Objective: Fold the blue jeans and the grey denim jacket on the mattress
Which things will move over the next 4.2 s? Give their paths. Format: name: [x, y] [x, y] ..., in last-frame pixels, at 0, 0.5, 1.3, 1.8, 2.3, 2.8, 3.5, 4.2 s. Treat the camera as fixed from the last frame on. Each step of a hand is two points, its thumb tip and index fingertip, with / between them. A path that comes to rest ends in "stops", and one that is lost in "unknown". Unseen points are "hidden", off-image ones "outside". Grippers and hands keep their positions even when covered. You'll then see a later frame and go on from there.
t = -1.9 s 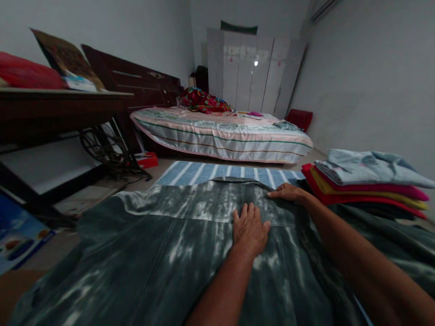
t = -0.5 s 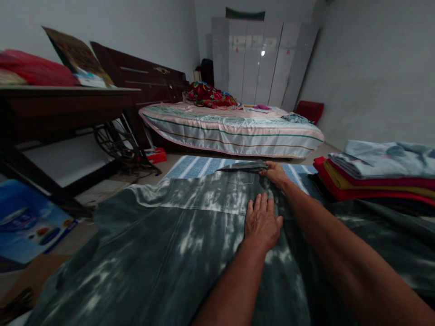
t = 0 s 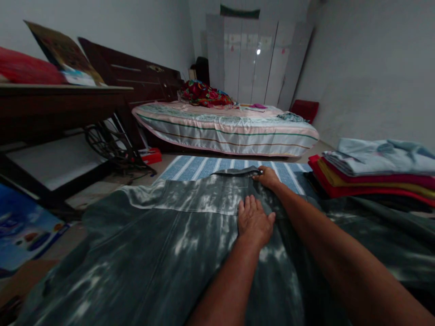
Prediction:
grey tie-dye denim jacket: [217, 254] [222, 251] [227, 251] [228, 252] [231, 257] [229, 274] [220, 298] outside
left hand: [274, 211]/[259, 200] [275, 210]/[261, 198] [276, 210]/[265, 199] [276, 211]/[265, 199] [277, 212]/[265, 199] [267, 225]/[251, 205] [275, 273]/[255, 239] [275, 321]/[247, 266]
right hand: [254, 177]/[256, 173] [268, 179]/[270, 180] [287, 192]/[291, 186] [282, 211]/[288, 201] [284, 232]/[291, 212] [293, 239]/[297, 218] [291, 281]/[296, 248] outside/[295, 285]

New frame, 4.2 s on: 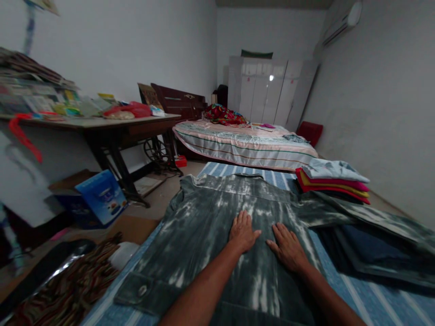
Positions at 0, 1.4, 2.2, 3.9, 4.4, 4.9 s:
grey tie-dye denim jacket: [230, 235] [233, 232] [238, 226] stops
left hand: [260, 231]/[249, 216] [237, 214]/[231, 205] [247, 199]/[237, 192] [246, 185]/[242, 184] [236, 187]/[229, 182] [232, 185]/[226, 182]
right hand: [268, 241]/[273, 227] [252, 247]/[260, 233] [252, 248]/[258, 233] unknown

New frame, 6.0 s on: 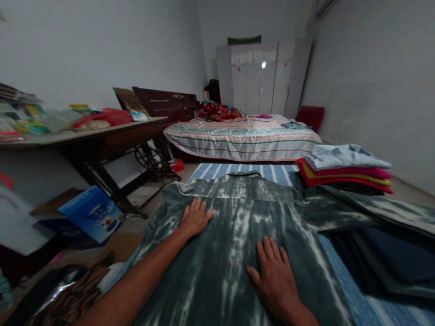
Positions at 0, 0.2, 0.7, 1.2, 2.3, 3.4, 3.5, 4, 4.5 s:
grey tie-dye denim jacket: [235, 244] [233, 247] [233, 252] [233, 255] [232, 259] [231, 245] [230, 243] [230, 240] [231, 240]
left hand: [213, 211]/[205, 203] [213, 219]/[203, 209] [218, 234]/[209, 219] [221, 250]/[210, 231] [223, 261]/[212, 240] [259, 238]/[249, 220] [259, 237]/[249, 219] [253, 222]/[248, 215] [260, 219]/[250, 207]
right hand: [251, 266]/[257, 245] [251, 267]/[258, 244] [251, 266]/[259, 243] [260, 259]/[271, 238] [296, 272]/[304, 252] [282, 228]/[290, 218] [277, 221]/[284, 212] [280, 218]/[291, 208] [280, 218]/[291, 208]

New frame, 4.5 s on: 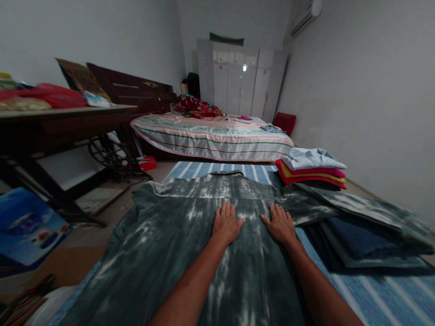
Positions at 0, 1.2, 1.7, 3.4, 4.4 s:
grey tie-dye denim jacket: [214, 243] [216, 244] [216, 245] [205, 249] [208, 214]
left hand: [243, 218]/[233, 207] [237, 221]/[232, 213] [234, 220]/[232, 217] [213, 230]/[217, 225] [159, 240]/[177, 226]
right hand: [262, 216]/[271, 206] [263, 217]/[271, 207] [263, 217]/[272, 207] [233, 297]/[208, 313] [228, 233]/[218, 230]

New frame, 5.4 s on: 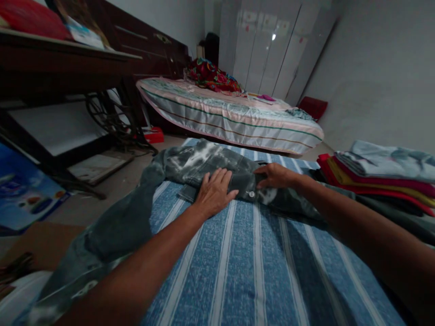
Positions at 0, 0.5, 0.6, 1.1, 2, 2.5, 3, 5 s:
grey tie-dye denim jacket: [241, 181] [242, 177] [244, 175] [249, 172] [253, 173] [246, 178] [246, 179] [238, 225]
left hand: [235, 190]/[233, 174] [239, 193]/[244, 185] [242, 186]/[244, 183] [247, 166]/[241, 168] [250, 177]/[248, 166] [234, 194]/[237, 188] [229, 193]/[237, 187] [172, 188]/[162, 176]
right hand: [259, 187]/[253, 180] [269, 196]/[255, 176] [268, 187]/[255, 176] [267, 176]/[260, 172] [266, 175]/[259, 171] [268, 182]/[261, 173] [287, 209]/[274, 190] [301, 233]/[300, 222]

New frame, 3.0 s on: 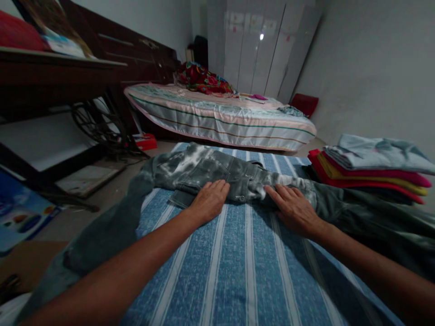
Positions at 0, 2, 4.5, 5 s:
grey tie-dye denim jacket: [237, 181] [229, 229] [223, 253] [220, 248]
left hand: [220, 197]/[229, 190] [158, 197]/[149, 186] [256, 228]/[243, 206] [253, 228]/[246, 209]
right hand: [279, 208]/[264, 190] [294, 232]/[293, 221] [350, 297]/[337, 281] [248, 208]/[241, 198]

